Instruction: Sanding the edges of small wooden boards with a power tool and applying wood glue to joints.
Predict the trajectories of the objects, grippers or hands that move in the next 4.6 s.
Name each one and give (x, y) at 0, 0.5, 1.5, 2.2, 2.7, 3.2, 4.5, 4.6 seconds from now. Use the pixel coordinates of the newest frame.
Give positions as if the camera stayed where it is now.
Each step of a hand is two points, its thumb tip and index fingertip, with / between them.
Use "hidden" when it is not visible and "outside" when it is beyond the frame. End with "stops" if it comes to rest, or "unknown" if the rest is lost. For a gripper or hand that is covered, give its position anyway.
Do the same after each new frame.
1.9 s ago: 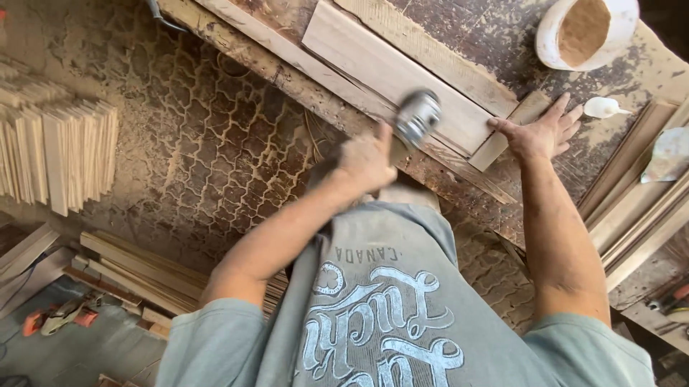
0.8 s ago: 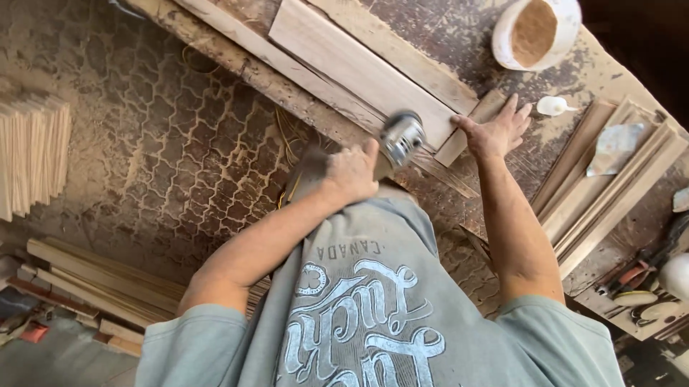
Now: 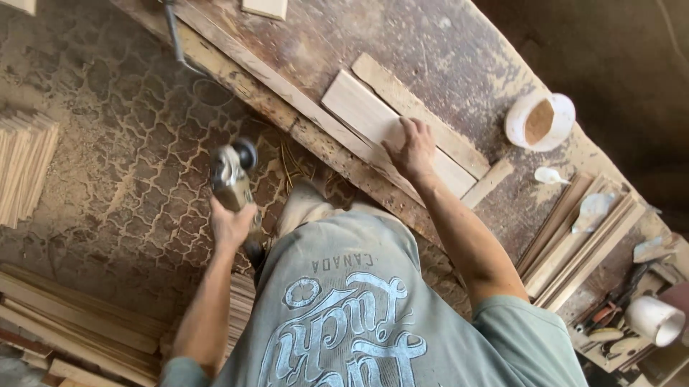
angle grinder with sanding disc: (231, 185) (224, 266) (238, 264) (210, 225) (224, 206) (212, 223) (269, 131) (299, 146)
pale wooden board: (396, 134) (380, 184) (194, 15) stops
pinkish streaked wooden board: (595, 256) (595, 256) (595, 256) (595, 256) (595, 294) (567, 285) (358, 166) (379, 177)
left hand: (259, 208)/(231, 192) (234, 276)/(238, 275) (256, 268)/(249, 270) (223, 235)/(220, 239) (233, 221)/(208, 229) (237, 235)/(198, 232) (276, 166)/(246, 126) (297, 182)/(274, 138)
right hand: (382, 145)/(400, 119) (373, 162)/(389, 150) (273, 55)/(277, 44) (475, 249)/(496, 246) (518, 290)/(556, 302) (487, 294)/(515, 288) (391, 226)/(406, 212) (383, 230)/(401, 220)

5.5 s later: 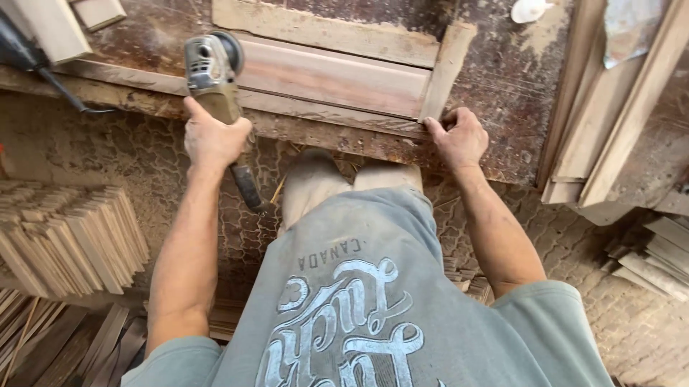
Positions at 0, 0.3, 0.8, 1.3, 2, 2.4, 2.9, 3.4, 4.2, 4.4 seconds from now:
angle grinder with sanding disc: (215, 89) (265, 95) (375, 120) (214, 106) (371, 118) (215, 108) (378, 133) (289, 112) (337, 123) (389, 133)
left hand: (240, 123)/(198, 101) (283, 135)/(242, 102) (367, 161)/(350, 129) (235, 137)/(195, 119) (360, 155)/(343, 130) (241, 138)/(196, 117) (366, 175)/(348, 135) (299, 155)/(263, 124) (337, 165)/(313, 132) (374, 174)/(362, 140)
right hand: (429, 124)/(447, 124) (430, 119)/(444, 122) (444, 94)/(451, 97) (436, 76)/(470, 81) (435, 68)/(468, 78) (439, 76)/(465, 77) (426, 76)/(455, 76) (439, 76)/(465, 76) (441, 74)/(470, 73) (437, 72)/(463, 67)

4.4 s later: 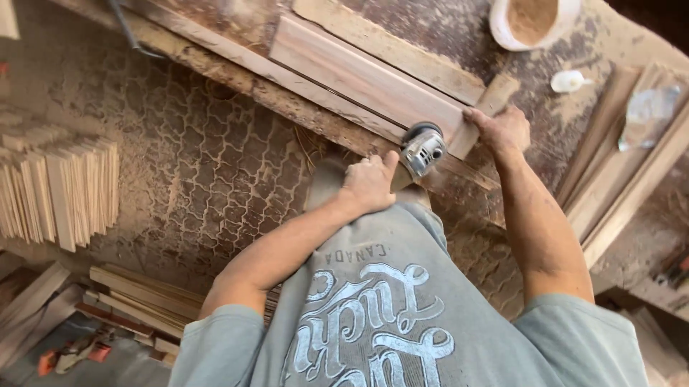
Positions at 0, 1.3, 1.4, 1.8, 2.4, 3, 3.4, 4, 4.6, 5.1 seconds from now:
angle grinder with sanding disc: (415, 159) (235, 241) (238, 238) (239, 189) (236, 188) (257, 188) (252, 190) (211, 153) (246, 60) (355, 117)
pinkish streaked wooden board: (368, 82) (317, 44) (291, 6) outside stops
tan wooden board with cracked edge: (637, 188) (637, 188) (637, 188) (637, 188) outside (685, 179) (524, 126) (330, 28) (355, 65) (334, 74)
left hand: (392, 193)/(387, 159) (257, 243)/(260, 243) (259, 241)/(263, 243) (258, 244)/(256, 249) (242, 199)/(233, 207) (267, 200)/(255, 206) (266, 202)/(247, 208) (238, 178)/(220, 170) (259, 97)/(234, 70) (353, 157)/(337, 128)
right hand: (466, 117)/(488, 120) (319, 100)/(338, 90) (284, 68)/(306, 65) (216, 113)/(217, 93) (605, 193)/(642, 204) (645, 208)/(651, 205) (512, 187)/(514, 176) (370, 95)/(376, 44) (437, 134)/(445, 112) (363, 152)/(365, 138)

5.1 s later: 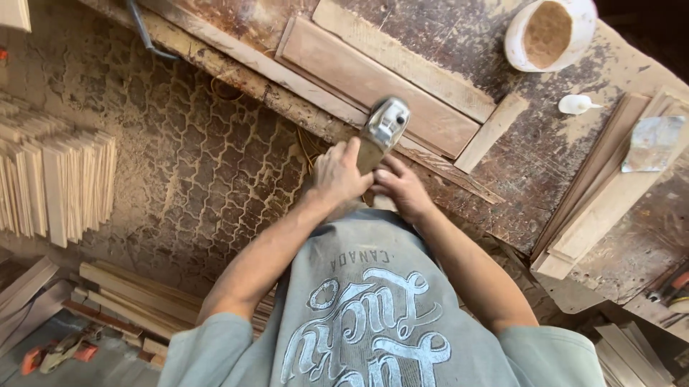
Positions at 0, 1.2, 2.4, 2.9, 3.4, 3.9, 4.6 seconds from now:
angle grinder with sanding disc: (377, 138) (395, 246) (516, 238) (534, 230) (532, 214) stops
left hand: (370, 173)/(355, 144) (356, 267)/(347, 232) (320, 234)/(309, 225) (346, 212)/(335, 209) (350, 211)/(340, 208) (391, 229)/(385, 207) (389, 241)/(382, 238)
right hand: (381, 169)/(381, 156) (362, 294)/(375, 256) (484, 238)/(523, 244) (493, 242)/(532, 239) (591, 103)/(605, 91) (408, 208)/(403, 202) (397, 238)/(407, 244)

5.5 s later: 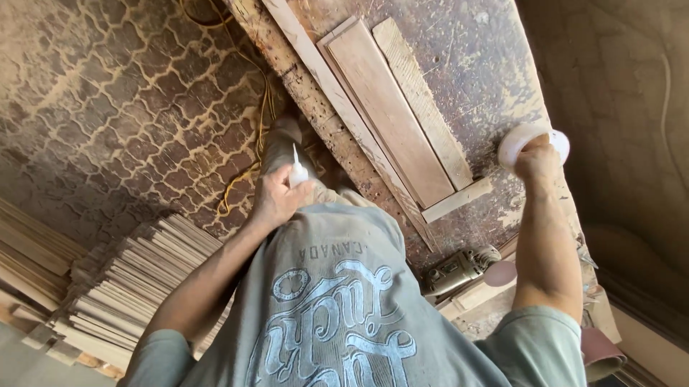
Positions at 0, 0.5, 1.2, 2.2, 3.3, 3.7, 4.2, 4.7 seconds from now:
small white glue bottle: (297, 174) (288, 153) (291, 159) (340, 140) (349, 148) (359, 163) (344, 121) (345, 125)
left hand: (307, 183)/(294, 187) (297, 153)/(288, 153) (283, 138)/(276, 136) (316, 120)/(308, 136) (334, 134)/(327, 148) (346, 150)/(336, 160) (333, 109)/(322, 121) (336, 112)/(325, 124)
right hand: (542, 144)/(538, 138) (465, 139)/(475, 131) (308, 107)/(341, 65) (366, 199)/(399, 163) stops

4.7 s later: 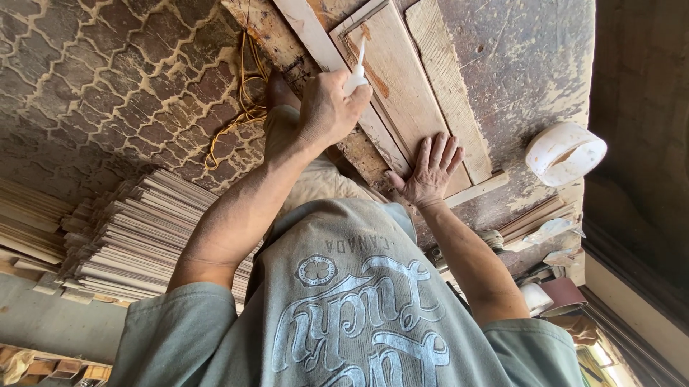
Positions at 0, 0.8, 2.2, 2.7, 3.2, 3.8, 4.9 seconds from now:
tan wooden board with cracked edge: (402, 95) (402, 95) (387, 115) (368, 111) (365, 109) (370, 99) (398, 94)
small white glue bottle: (355, 83) (359, 116) (288, 120) (317, 95) (314, 82) (304, 75) (310, 84)
left hand: (363, 87)/(349, 102) (362, 115)/(354, 131) (306, 121)/(287, 138) (327, 96)/(316, 104) (322, 88)/(311, 98) (321, 80)/(301, 99) (325, 95)/(315, 95)
right hand: (386, 174)/(427, 138) (384, 173)/(427, 136) (391, 128)/(396, 112) (350, 154)/(371, 113) (359, 164)/(382, 115) (383, 163)/(391, 125) (562, 147)/(557, 142)

